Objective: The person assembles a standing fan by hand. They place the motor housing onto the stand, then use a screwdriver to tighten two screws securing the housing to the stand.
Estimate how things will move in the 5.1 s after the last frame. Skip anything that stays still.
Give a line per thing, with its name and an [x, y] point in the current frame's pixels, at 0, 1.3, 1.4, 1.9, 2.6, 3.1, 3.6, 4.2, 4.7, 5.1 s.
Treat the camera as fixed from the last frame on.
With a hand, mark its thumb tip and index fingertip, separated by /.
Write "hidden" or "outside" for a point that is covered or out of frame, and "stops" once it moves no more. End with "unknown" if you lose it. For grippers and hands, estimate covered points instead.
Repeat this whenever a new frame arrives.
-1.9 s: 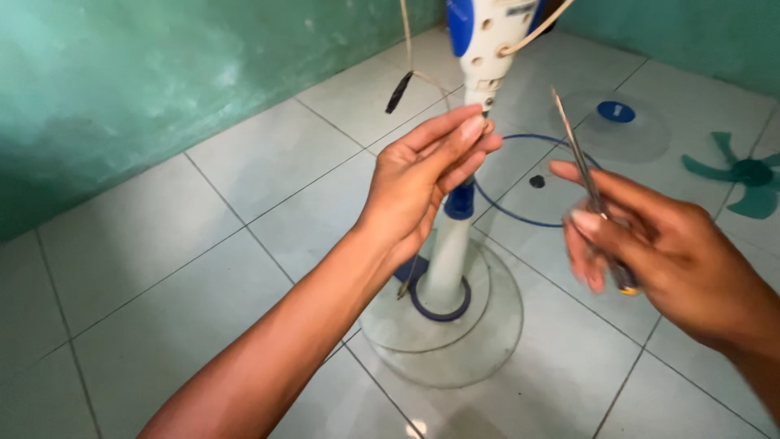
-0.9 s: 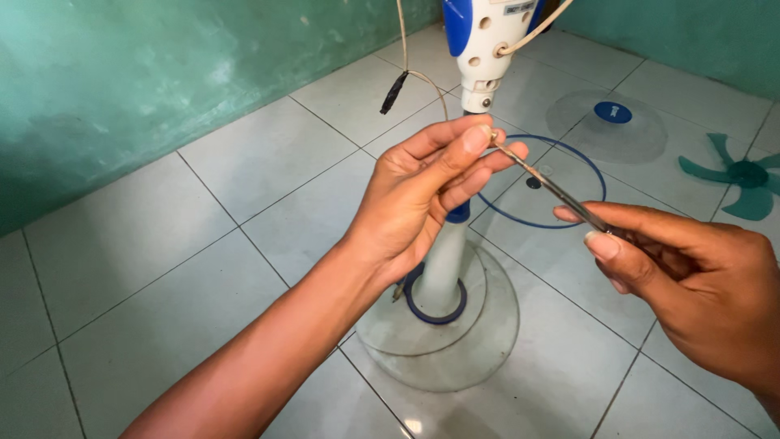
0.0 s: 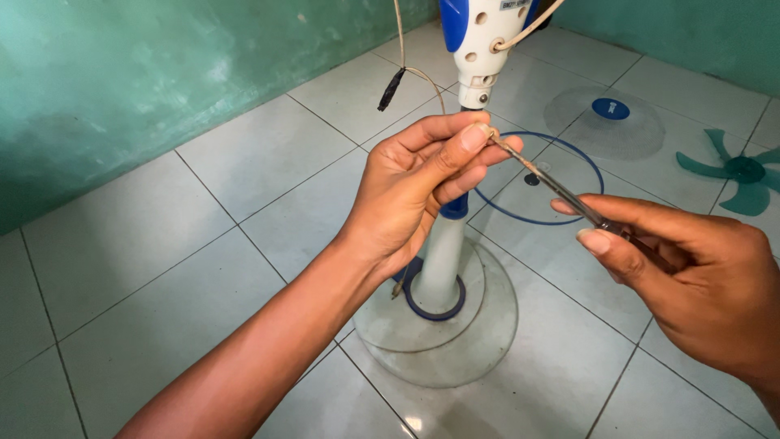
clear-handled screwdriver: [585, 211] [557, 167] [555, 165] [546, 164] [545, 163] [557, 175] [552, 166] [543, 158] [550, 162] [536, 151]
small metal screw: [491, 132] [490, 91] [489, 87] [487, 86] [486, 86] [484, 88] [484, 85] [483, 88] [474, 91] [463, 94]
left hand: [470, 137]/[486, 124] [490, 106]/[508, 94] [491, 108]/[508, 92] [480, 101]/[500, 94] [480, 100]/[498, 94] [478, 98]/[496, 94] [499, 103]/[523, 93] [487, 101]/[504, 88] [496, 106]/[520, 94] [489, 108]/[517, 98]
right hand: [591, 244]/[578, 206] [561, 191]/[564, 175] [558, 189]/[558, 172] [562, 182]/[543, 181] [560, 171]/[534, 174] [568, 165]/[534, 175] [571, 159]/[539, 176] [556, 173]/[538, 171] [551, 179]/[559, 150] [543, 174]/[542, 157]

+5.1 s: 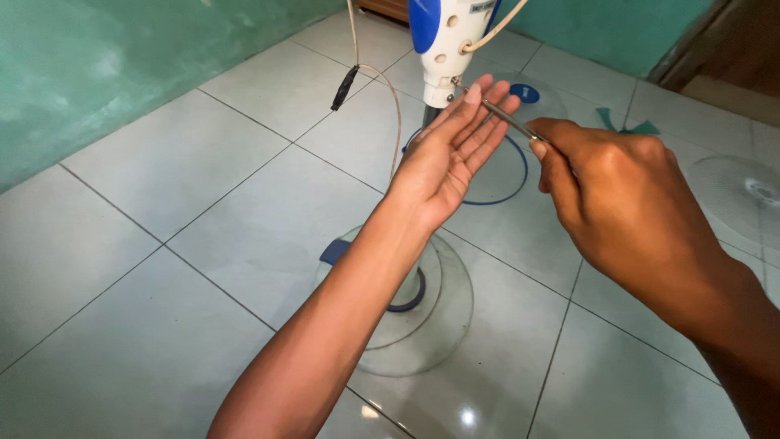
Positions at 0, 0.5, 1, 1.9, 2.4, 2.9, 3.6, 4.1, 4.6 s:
left hand: [471, 93]/[491, 83] [476, 94]/[499, 85] [479, 91]/[497, 86] [478, 87]/[500, 81] [484, 90]/[505, 89] [486, 94]/[503, 101] [472, 104]/[503, 90] [475, 95]/[499, 98] [471, 103]/[498, 91]
right hand: [537, 152]/[531, 137] [536, 162]/[542, 161] [548, 153]/[563, 137] [552, 161]/[573, 152] [528, 169]/[565, 143] [532, 167]/[558, 160] [541, 161]/[558, 166] [534, 166]/[545, 154] [531, 161]/[538, 145]

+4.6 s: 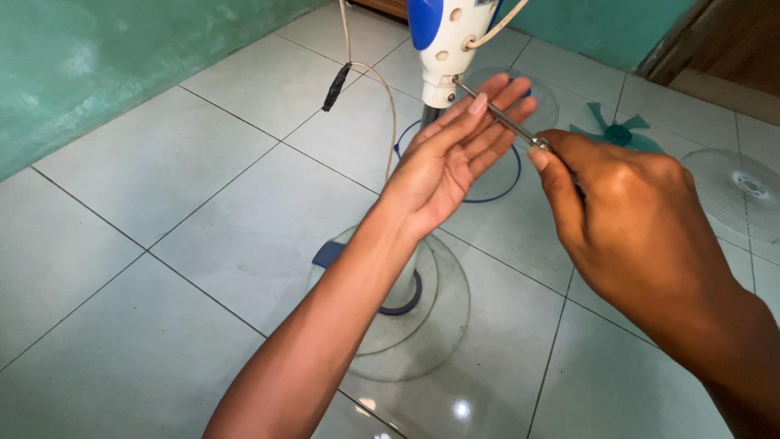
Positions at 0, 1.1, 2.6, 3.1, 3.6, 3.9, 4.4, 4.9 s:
clear-handled screwdriver: [535, 141] [527, 141] [525, 143] [521, 143] [527, 136] stops
left hand: [473, 104]/[500, 91] [478, 100]/[496, 97] [475, 101]/[492, 99] [476, 98]/[491, 98] [405, 121]/[396, 117] [443, 130]/[421, 74] stops
right hand: [539, 165]/[544, 148] [528, 166]/[530, 143] [526, 164]/[533, 149] [521, 164]/[530, 151] [526, 161]/[531, 137] [531, 157]/[536, 129] [529, 151]/[531, 135] [529, 151]/[529, 128]

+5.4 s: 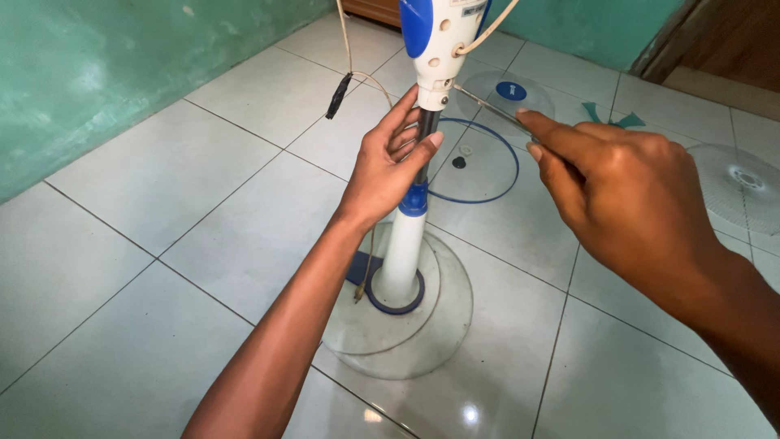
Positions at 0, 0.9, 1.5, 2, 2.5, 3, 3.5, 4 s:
clear-handled screwdriver: [518, 123] [507, 121] [501, 121] [502, 125] [507, 126] [511, 126] [516, 136] [599, 175]
left hand: [439, 140]/[417, 84] [440, 139]/[417, 86] [439, 139]/[419, 85] [442, 143]/[421, 85] [441, 147]/[421, 86] [443, 150]/[419, 86] [443, 150]/[408, 88] [503, 213]/[492, 188]
right hand: [534, 153]/[521, 120] [532, 163]/[514, 123] [526, 165]/[517, 123] [518, 153]/[518, 126] [522, 146]/[523, 128] [525, 141]/[524, 126] [537, 152]/[535, 147] [622, 190]/[612, 191]

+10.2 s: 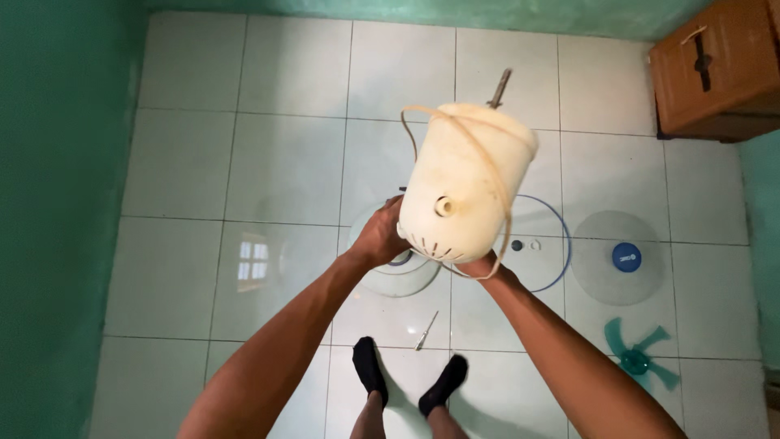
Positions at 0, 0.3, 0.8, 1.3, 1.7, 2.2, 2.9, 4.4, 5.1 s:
white and blue fan motor housing: [466, 183] [479, 182] [470, 175] [464, 171] [456, 171] [449, 169] [442, 176] [431, 175] [431, 175]
left hand: [423, 244]/[419, 196] [419, 243]/[419, 200] [417, 240]/[414, 199] [418, 233]/[406, 201] [418, 234]/[405, 203] [416, 234]/[403, 201] [422, 220]/[413, 183] [194, 2]/outside [354, 103]/[358, 90]
right hand: [431, 237]/[433, 207] [431, 235]/[434, 206] [433, 228]/[435, 201] [438, 213]/[439, 188] [439, 208]/[439, 185] [438, 201]/[437, 179] [521, 111]/[478, 116] outside [477, 78]/[474, 99]

